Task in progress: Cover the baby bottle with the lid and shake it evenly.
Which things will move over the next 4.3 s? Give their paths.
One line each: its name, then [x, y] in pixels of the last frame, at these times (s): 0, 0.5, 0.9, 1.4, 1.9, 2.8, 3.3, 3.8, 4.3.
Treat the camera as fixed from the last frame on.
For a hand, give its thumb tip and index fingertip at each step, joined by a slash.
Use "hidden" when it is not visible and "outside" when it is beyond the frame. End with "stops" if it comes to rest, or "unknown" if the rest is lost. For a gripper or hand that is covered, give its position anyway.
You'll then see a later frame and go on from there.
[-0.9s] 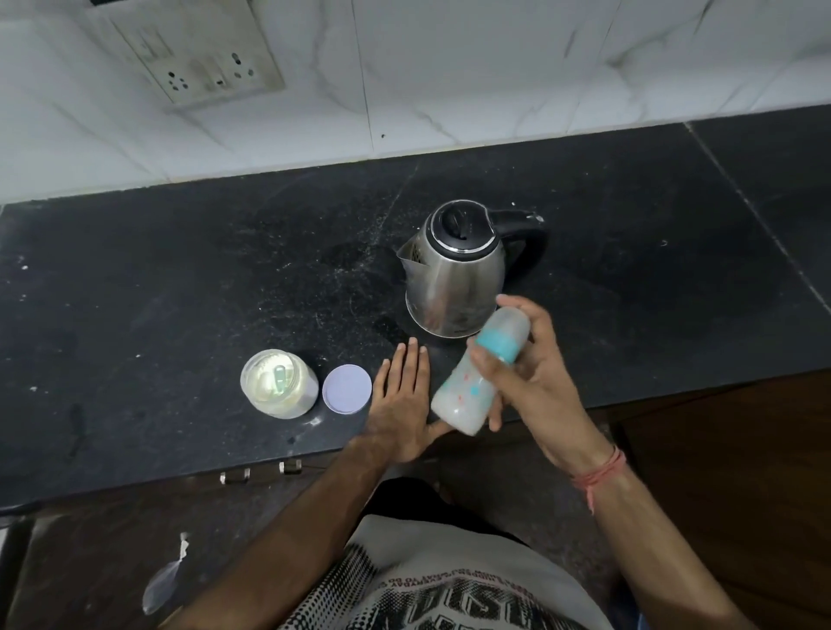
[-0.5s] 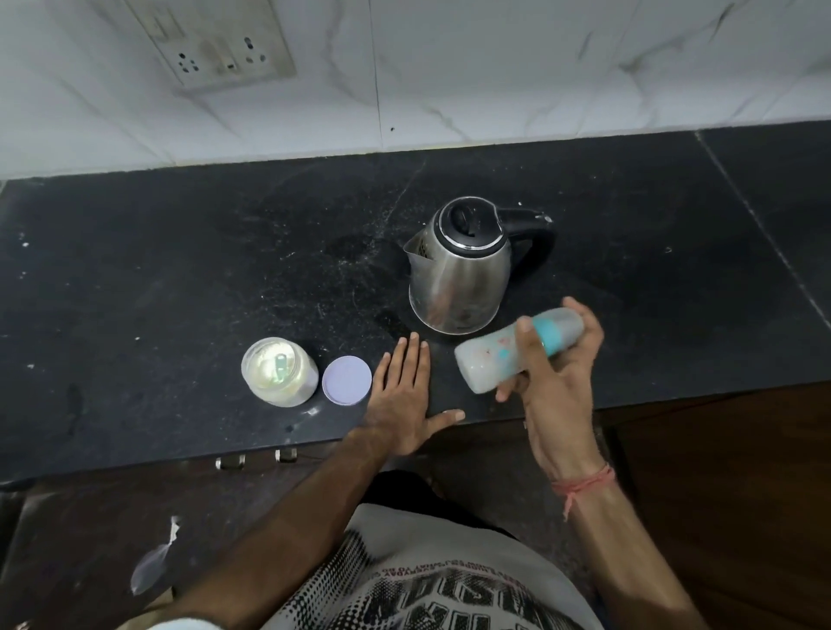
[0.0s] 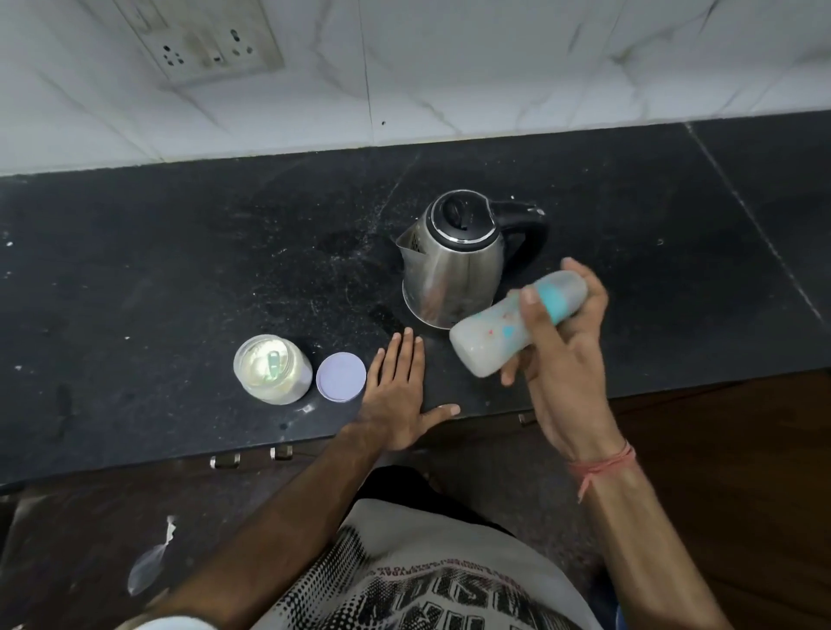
baby bottle with teal collar: [517, 323] [527, 324] [502, 360] [496, 368] [507, 363] [498, 373] [506, 358] [489, 348] [483, 356]
right hand: [518, 301]/[549, 263] [531, 302]/[556, 269] [506, 329]/[530, 280] [508, 334]/[528, 299] [517, 336]/[531, 297] [499, 344]/[512, 301] [505, 331]/[521, 280] [492, 320]/[511, 273] [484, 326]/[504, 278]

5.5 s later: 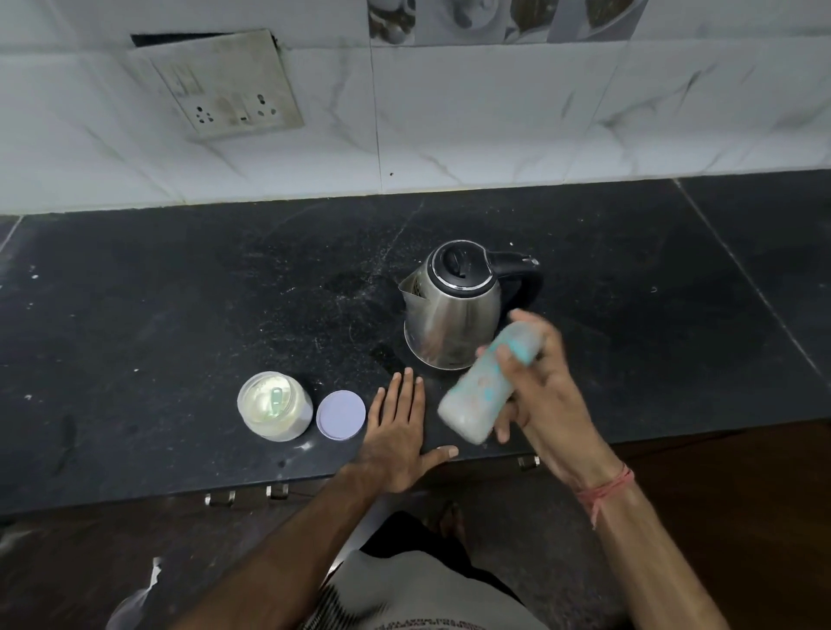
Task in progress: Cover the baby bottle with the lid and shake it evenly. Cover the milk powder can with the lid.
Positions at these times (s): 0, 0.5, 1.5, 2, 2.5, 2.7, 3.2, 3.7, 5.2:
baby bottle with teal collar: [490, 382] [498, 383] [475, 385] stops
clear milk powder jar: [275, 405] [275, 405] [275, 405] [275, 405] [275, 405] [274, 403] [285, 394] [338, 386] [349, 403]
round lavender lid: [340, 414] [340, 414] [340, 414] [340, 414] [340, 414] [341, 416] [354, 369] [349, 352] [351, 381]
left hand: [457, 447]/[417, 378] [458, 447]/[416, 379] [457, 445]/[415, 375] [444, 423]/[421, 375] [319, 398]/[239, 367] [317, 406]/[223, 379] [326, 402]/[273, 372] [369, 394]/[329, 350] [380, 412]/[341, 373]
right hand: [501, 352]/[512, 312] [513, 350]/[520, 311] [460, 385]/[478, 350] [454, 409]/[468, 362] [370, 394]/[372, 372] [329, 444]/[323, 398] [332, 389]/[337, 344] [325, 368]/[355, 337] [348, 403]/[353, 361]

